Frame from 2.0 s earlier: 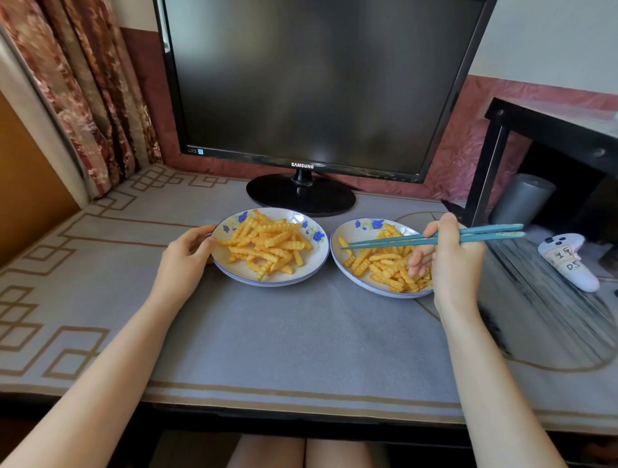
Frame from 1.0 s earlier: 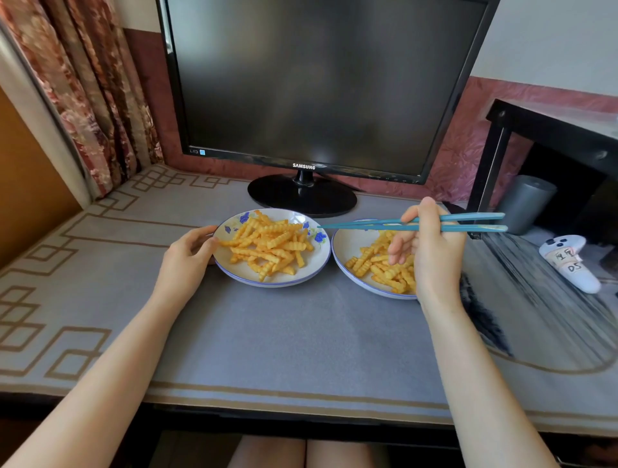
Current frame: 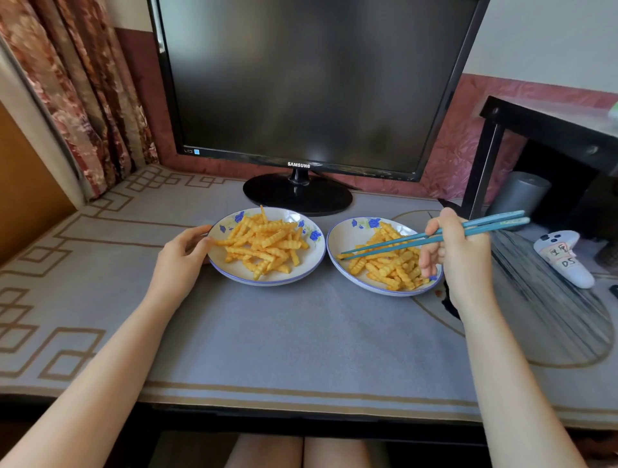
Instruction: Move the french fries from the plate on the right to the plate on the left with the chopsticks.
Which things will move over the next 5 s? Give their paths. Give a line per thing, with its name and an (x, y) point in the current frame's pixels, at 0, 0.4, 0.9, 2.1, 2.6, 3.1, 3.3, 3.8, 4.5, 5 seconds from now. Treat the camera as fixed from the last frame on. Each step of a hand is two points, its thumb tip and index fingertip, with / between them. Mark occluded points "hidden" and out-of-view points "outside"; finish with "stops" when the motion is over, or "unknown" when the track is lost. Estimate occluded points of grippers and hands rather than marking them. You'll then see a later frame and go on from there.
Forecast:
pair of blue chopsticks: (436, 236) (419, 222) (420, 223) (451, 232) (383, 238) (448, 232) (438, 232) (424, 225) (454, 233) (496, 237)
short crinkle-cut french fry: (346, 258) (316, 226) (304, 245) (304, 245) (304, 245) hidden hidden hidden hidden hidden
crinkle-cut french fry: (358, 267) (358, 267) (358, 267) (348, 248) (278, 263) hidden hidden hidden hidden hidden
long crinkle-cut french fry: (357, 259) (357, 259) (357, 259) (357, 259) (357, 259) (357, 259) (352, 252) (316, 235) (291, 264) (291, 264)
right hand: (444, 213)/(428, 235) (433, 203)/(416, 219) (430, 203)/(411, 220) (463, 209)/(449, 229) (391, 209)/(378, 233) (454, 208)/(434, 228) (445, 206)/(429, 228) (430, 199)/(416, 223) (467, 210)/(445, 229) (511, 214)/(485, 231)

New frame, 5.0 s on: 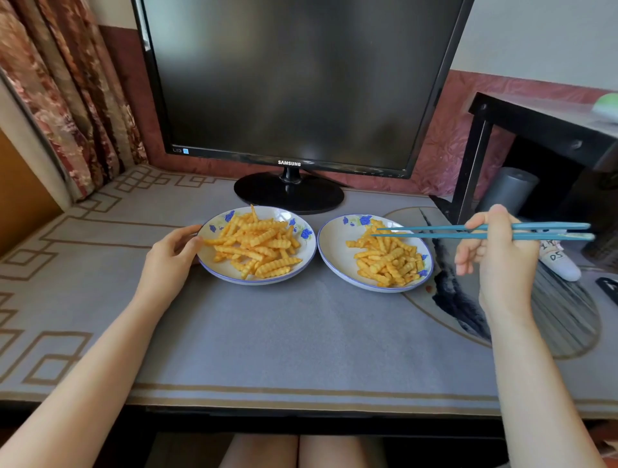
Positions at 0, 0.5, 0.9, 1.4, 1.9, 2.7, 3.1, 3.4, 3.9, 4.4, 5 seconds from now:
pair of blue chopsticks: (483, 232) (491, 237) (477, 241) (453, 243) (452, 240) (369, 215) (349, 223) (386, 217) (454, 230) (445, 235) (419, 220)
long crinkle-cut french fry: hidden hidden hidden hidden (363, 239) (289, 220) (271, 237) stops
crinkle-cut french fry: hidden hidden hidden hidden hidden hidden hidden hidden hidden (365, 233) (326, 214)
right hand: (497, 208)/(472, 226) (504, 214)/(480, 234) (489, 220)/(465, 238) (464, 222)/(445, 240) (473, 218)/(446, 236) (389, 193)/(368, 214) (365, 199)/(346, 221) (402, 195)/(383, 214) (466, 208)/(443, 227) (464, 214)/(438, 233) (439, 204)/(420, 219)

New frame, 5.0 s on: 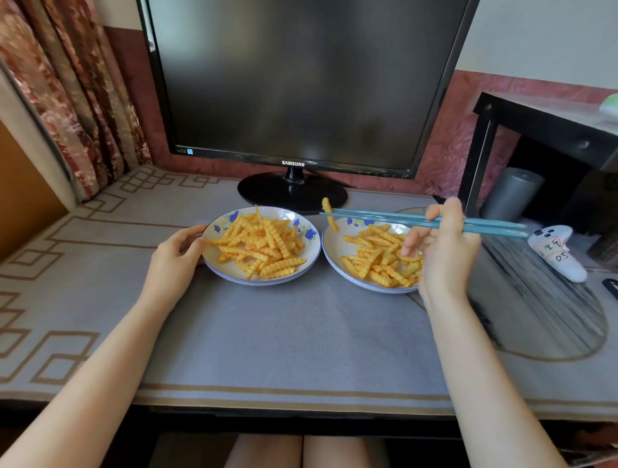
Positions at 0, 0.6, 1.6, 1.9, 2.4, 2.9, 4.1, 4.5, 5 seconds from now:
pair of blue chopsticks: (425, 221) (373, 219) (439, 233) (441, 233) (384, 222) (425, 218) (423, 224) (439, 222) (427, 228)
crinkle-cut french fry: (330, 214) (279, 233) stops
crinkle-cut french fry: (356, 240) (356, 240) (352, 240) (345, 233) (302, 231) (303, 240) stops
crinkle-cut french fry: hidden hidden hidden hidden hidden hidden (354, 236) (347, 238) (339, 232)
right hand: (445, 205)/(426, 220) (386, 199)/(368, 217) (449, 210)/(429, 232) (459, 210)/(437, 230) (401, 199)/(382, 219) (437, 196)/(416, 216) (432, 198)/(413, 222) (449, 198)/(427, 220) (441, 206)/(424, 225)

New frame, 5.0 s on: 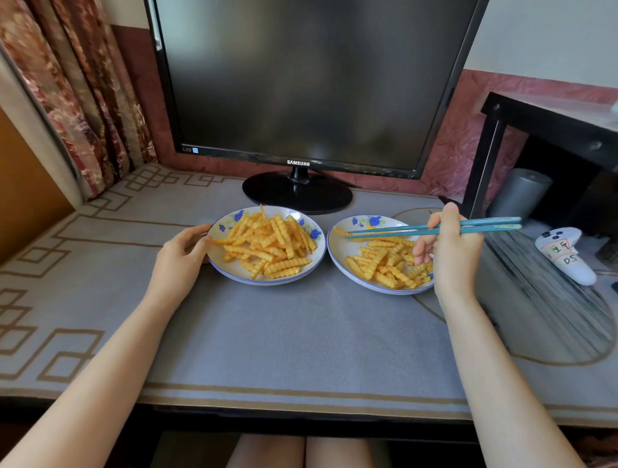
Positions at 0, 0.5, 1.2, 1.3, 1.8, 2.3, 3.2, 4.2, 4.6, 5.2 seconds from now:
pair of blue chopsticks: (434, 230) (381, 216) (427, 212) (446, 216) (452, 224) (445, 221) (352, 211) (393, 216) (449, 222) (434, 225)
crinkle-cut french fry: (344, 233) (282, 217) (280, 222) (280, 222) (280, 222) (280, 222) hidden hidden hidden hidden
crinkle-cut french fry: hidden hidden (379, 238) (379, 238) (378, 236) (357, 224) (257, 239) stops
right hand: (448, 207)/(431, 227) (397, 194)/(378, 215) (438, 192)/(417, 210) (455, 194)/(434, 212) (462, 202)/(440, 223) (461, 197)/(437, 217) (369, 181)/(351, 211) (403, 188)/(385, 215) (460, 200)/(437, 220) (446, 203)/(424, 224)

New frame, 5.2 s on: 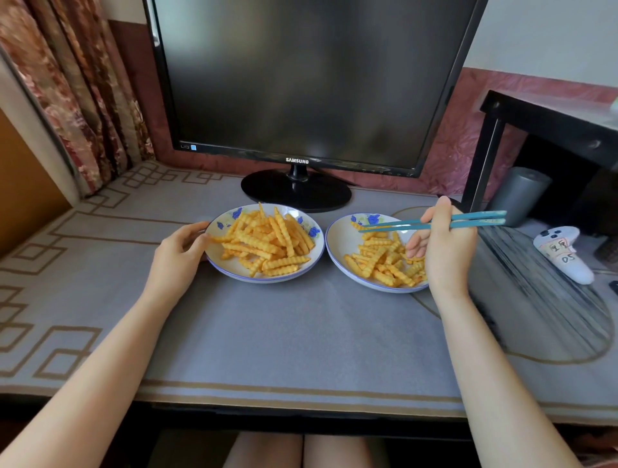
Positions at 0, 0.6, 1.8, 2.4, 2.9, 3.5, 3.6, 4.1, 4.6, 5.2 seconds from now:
pair of blue chopsticks: (433, 223) (449, 208) (411, 208) (444, 221) (446, 218) (355, 197) (347, 199) (374, 198) (448, 221) (449, 227)
crinkle-cut french fry: (364, 229) (351, 199) (270, 209) (270, 209) (270, 209) hidden hidden hidden hidden hidden
crinkle-cut french fry: (376, 234) (376, 234) (376, 234) (367, 232) (361, 220) (273, 204) (267, 207) stops
right hand: (445, 201)/(423, 222) (467, 189)/(444, 206) (425, 188)/(406, 207) (452, 201)/(432, 219) (464, 196)/(439, 216) (369, 174)/(348, 196) (357, 177)/(338, 198) (386, 180)/(368, 197) (458, 200)/(437, 217) (464, 204)/(443, 225)

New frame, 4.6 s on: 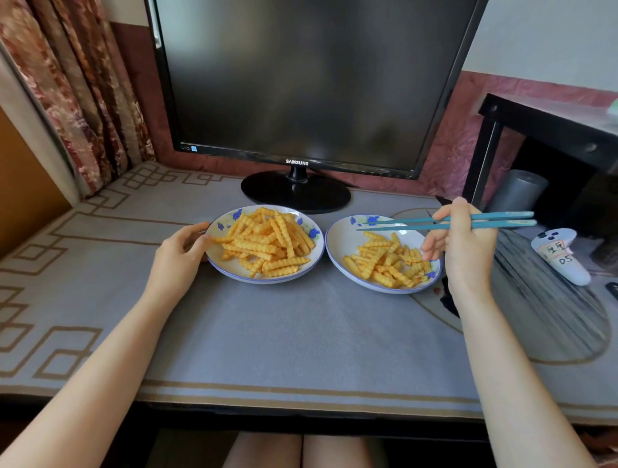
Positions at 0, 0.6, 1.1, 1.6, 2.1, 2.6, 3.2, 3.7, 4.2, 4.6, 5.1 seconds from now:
pair of blue chopsticks: (447, 223) (448, 228) (383, 217) (383, 214) (446, 231) (440, 236) (439, 223) (369, 233) (403, 229) (457, 234) (430, 225)
crinkle-cut french fry: (351, 266) (351, 266) (351, 266) (351, 266) (351, 266) (351, 266) (335, 228) (270, 254) stops
crinkle-cut french fry: (375, 235) (373, 235) (293, 219) hidden hidden hidden hidden hidden hidden hidden hidden
right hand: (456, 202)/(435, 219) (462, 206)/(442, 227) (400, 195)/(380, 217) (395, 193)/(377, 214) (455, 204)/(439, 229) (443, 206)/(431, 234) (452, 201)/(437, 221) (381, 204)/(367, 232) (417, 201)/(399, 226) (464, 208)/(448, 233) (429, 196)/(418, 227)

